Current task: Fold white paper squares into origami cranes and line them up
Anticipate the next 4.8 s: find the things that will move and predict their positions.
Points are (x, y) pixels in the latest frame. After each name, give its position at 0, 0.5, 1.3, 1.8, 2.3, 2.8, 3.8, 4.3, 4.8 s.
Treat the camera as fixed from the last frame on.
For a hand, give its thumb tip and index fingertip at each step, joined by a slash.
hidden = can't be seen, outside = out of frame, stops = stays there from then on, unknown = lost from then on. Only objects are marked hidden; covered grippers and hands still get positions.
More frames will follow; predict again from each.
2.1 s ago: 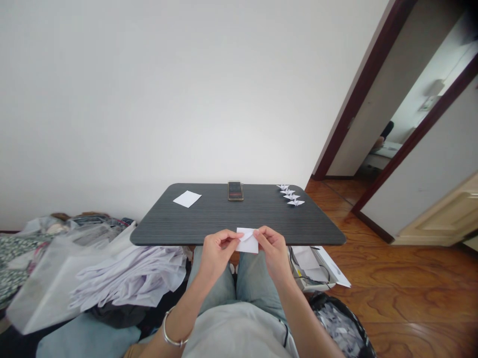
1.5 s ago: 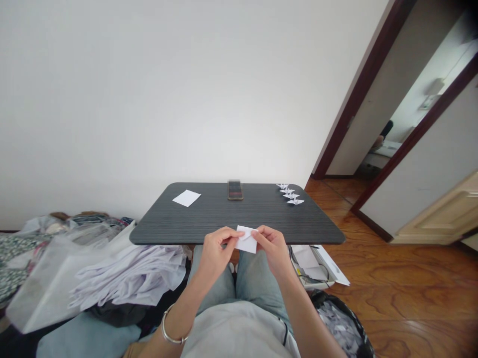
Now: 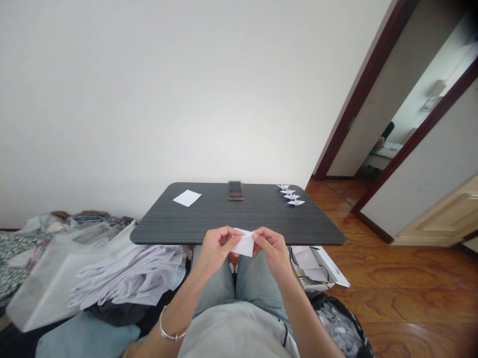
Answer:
left hand: (243, 237)/(245, 238) (245, 237)/(246, 236) (246, 238)/(248, 235) (245, 238)/(248, 236) (245, 237)/(247, 237) (244, 234)/(241, 233) (241, 234)/(239, 224) (247, 233)/(241, 230) (248, 236)/(243, 227)

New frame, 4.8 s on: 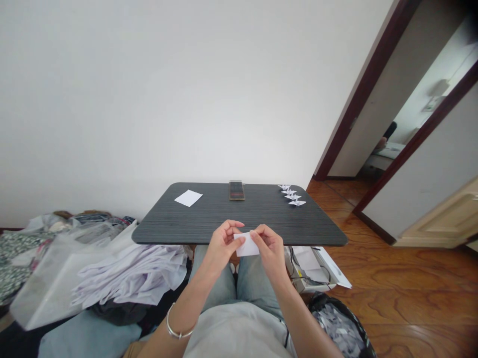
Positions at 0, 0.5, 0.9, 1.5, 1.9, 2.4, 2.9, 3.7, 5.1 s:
folded white paper square: (246, 244) (248, 242) (249, 240) (249, 242) (248, 242) (250, 237) (250, 239) (240, 229) (242, 236)
left hand: (249, 237)/(244, 228) (243, 241)/(241, 221) (243, 236)/(242, 224) (248, 241)/(243, 226) (249, 241)/(243, 227) (248, 243)/(248, 233) (250, 247)/(247, 238) (239, 233)/(232, 221) (241, 233)/(243, 231)

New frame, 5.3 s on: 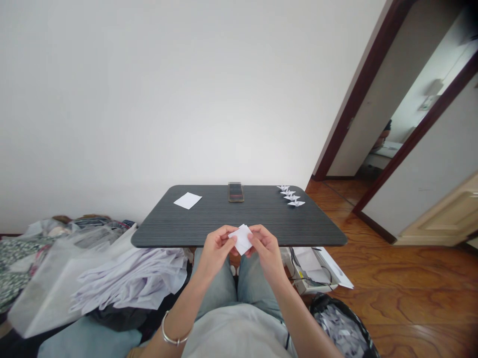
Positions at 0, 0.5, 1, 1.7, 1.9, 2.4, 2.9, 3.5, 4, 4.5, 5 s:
left hand: (241, 236)/(244, 233) (237, 237)/(244, 235) (239, 241)/(249, 238) (241, 235)/(243, 233) (241, 234)/(243, 234) (240, 235)/(241, 233) (233, 230)/(238, 226) (236, 232)/(238, 223) (242, 235)/(239, 226) (243, 237)/(244, 236) (241, 237)/(244, 235)
right hand: (248, 234)/(247, 234) (252, 232)/(255, 234) (250, 234)/(249, 244) (250, 235)/(251, 242) (250, 236)/(251, 243) (250, 235)/(251, 242) (251, 235)/(252, 242) (251, 235)/(252, 242) (250, 233)/(254, 238) (249, 233)/(250, 241) (253, 233)/(251, 231)

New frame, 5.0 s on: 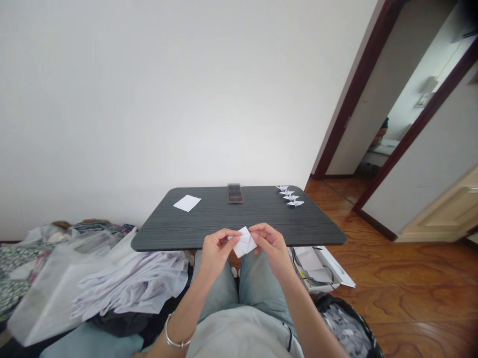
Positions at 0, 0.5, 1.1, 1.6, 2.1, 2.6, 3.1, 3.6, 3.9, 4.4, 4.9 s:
left hand: (240, 238)/(243, 236) (242, 238)/(244, 238) (243, 239)/(244, 239) (243, 239)/(245, 239) (242, 238)/(243, 235) (238, 234)/(230, 229) (242, 237)/(241, 234) (244, 244)/(243, 230) stops
right hand: (252, 234)/(250, 232) (250, 239)/(249, 240) (254, 235)/(251, 235) (248, 235)/(251, 244) (249, 237)/(254, 245) (246, 239)/(251, 245) (245, 241)/(248, 249) stops

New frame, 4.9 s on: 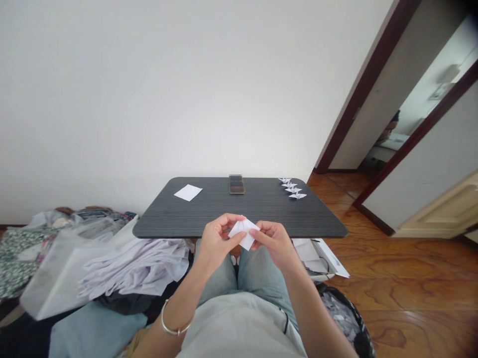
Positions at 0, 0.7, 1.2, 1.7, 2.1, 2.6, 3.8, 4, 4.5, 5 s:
left hand: (246, 233)/(245, 220) (245, 231)/(244, 219) (244, 228)/(240, 218) (246, 228)/(237, 216) (238, 219)/(235, 221) (241, 222)/(237, 233) (245, 227)/(238, 220) (245, 228)/(239, 218) (242, 222)/(238, 231) (240, 222)/(237, 231)
right hand: (247, 231)/(253, 239) (248, 232)/(252, 241) (247, 232)/(250, 242) (246, 231)/(249, 242) (246, 229)/(246, 241) (240, 226)/(244, 235) (245, 226)/(249, 235) stops

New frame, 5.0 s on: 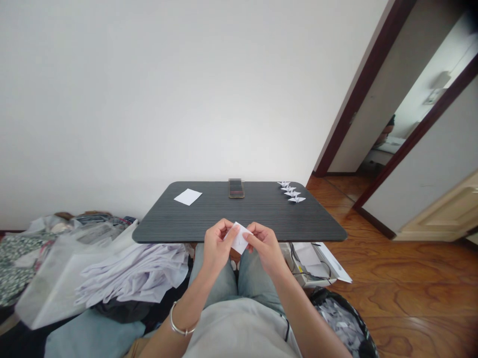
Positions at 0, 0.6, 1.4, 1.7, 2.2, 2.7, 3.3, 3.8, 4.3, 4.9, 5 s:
folded white paper square: (240, 239) (236, 235) (240, 230) (241, 231) (241, 232) (244, 241) stops
left hand: (239, 226)/(237, 235) (235, 224)/(233, 232) (241, 231)/(238, 224) (242, 232)/(239, 225) (245, 231)/(241, 235) (250, 237)/(239, 247) (252, 240)/(242, 247) (254, 243)/(242, 249) (250, 238)/(240, 246) (254, 241)/(242, 248) (254, 241)/(242, 249)

